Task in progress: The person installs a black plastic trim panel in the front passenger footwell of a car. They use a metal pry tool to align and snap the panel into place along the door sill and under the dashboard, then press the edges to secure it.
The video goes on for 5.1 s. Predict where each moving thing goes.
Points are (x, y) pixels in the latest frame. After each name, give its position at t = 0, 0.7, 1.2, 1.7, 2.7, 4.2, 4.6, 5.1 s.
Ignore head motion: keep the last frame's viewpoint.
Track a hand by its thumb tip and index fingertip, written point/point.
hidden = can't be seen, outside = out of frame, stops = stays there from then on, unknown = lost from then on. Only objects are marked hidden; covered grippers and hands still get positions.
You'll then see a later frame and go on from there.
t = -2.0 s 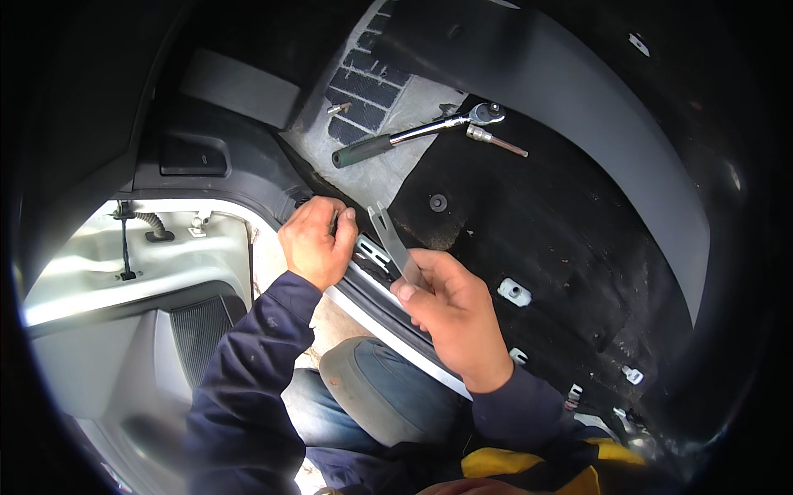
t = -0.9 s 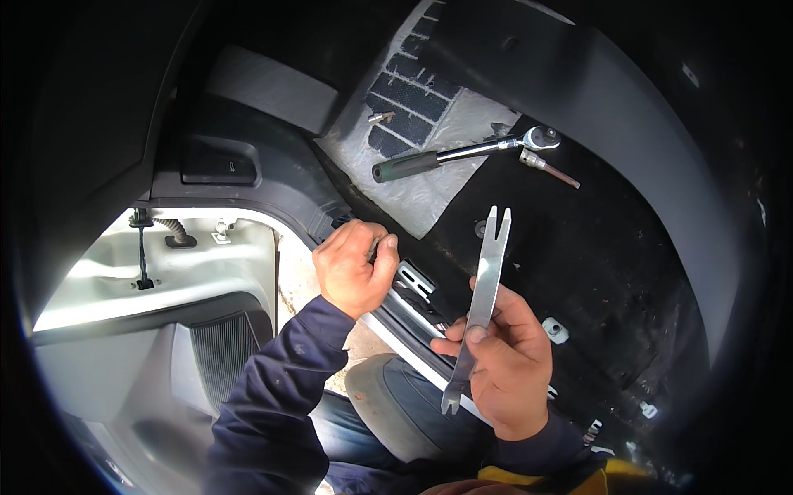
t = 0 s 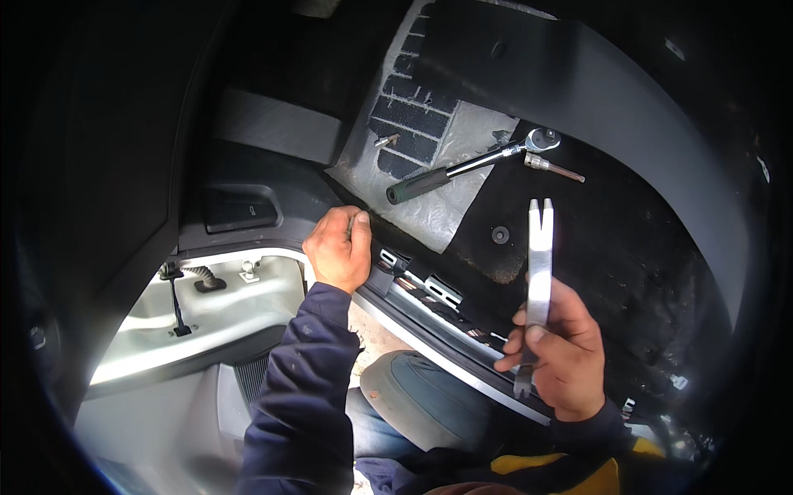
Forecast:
forked metal pry tool: (538, 295) (348, 88) (260, 17) (256, 18) (249, 20) (249, 31) (272, 83) (291, 75)
left hand: (360, 213)/(357, 213) (359, 232)/(357, 232) (364, 250)/(363, 242) (370, 246)/(368, 237) (371, 250)/(372, 243) (374, 247)/(371, 240) stops
right hand: (530, 331)/(530, 277) (269, 65)/(267, 71) (254, 41)/(260, 35) (238, 42)/(244, 20) (249, 40)/(249, 19) (249, 46)/(256, 58) (248, 43)/(247, 57) (254, 43)/(265, 51)

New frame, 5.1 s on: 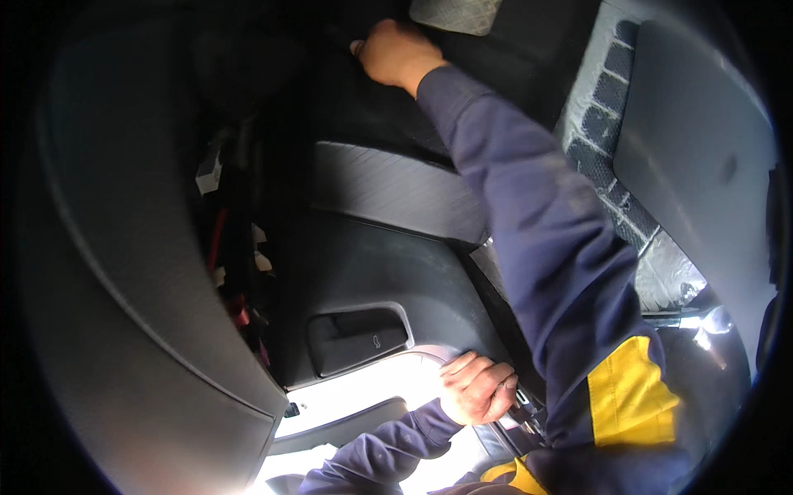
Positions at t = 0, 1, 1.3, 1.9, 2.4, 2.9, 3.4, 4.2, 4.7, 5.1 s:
forked metal pry tool: (422, 117) (477, 97) stops
right hand: (355, 48)/(375, 54) (331, 37)/(333, 37) (326, 33)/(327, 31) (337, 26)/(340, 27) (326, 37)/(325, 35) (325, 26)/(326, 21) (323, 34)/(325, 17) (335, 20)/(336, 16) (326, 22)/(328, 15) (323, 23)/(325, 17)

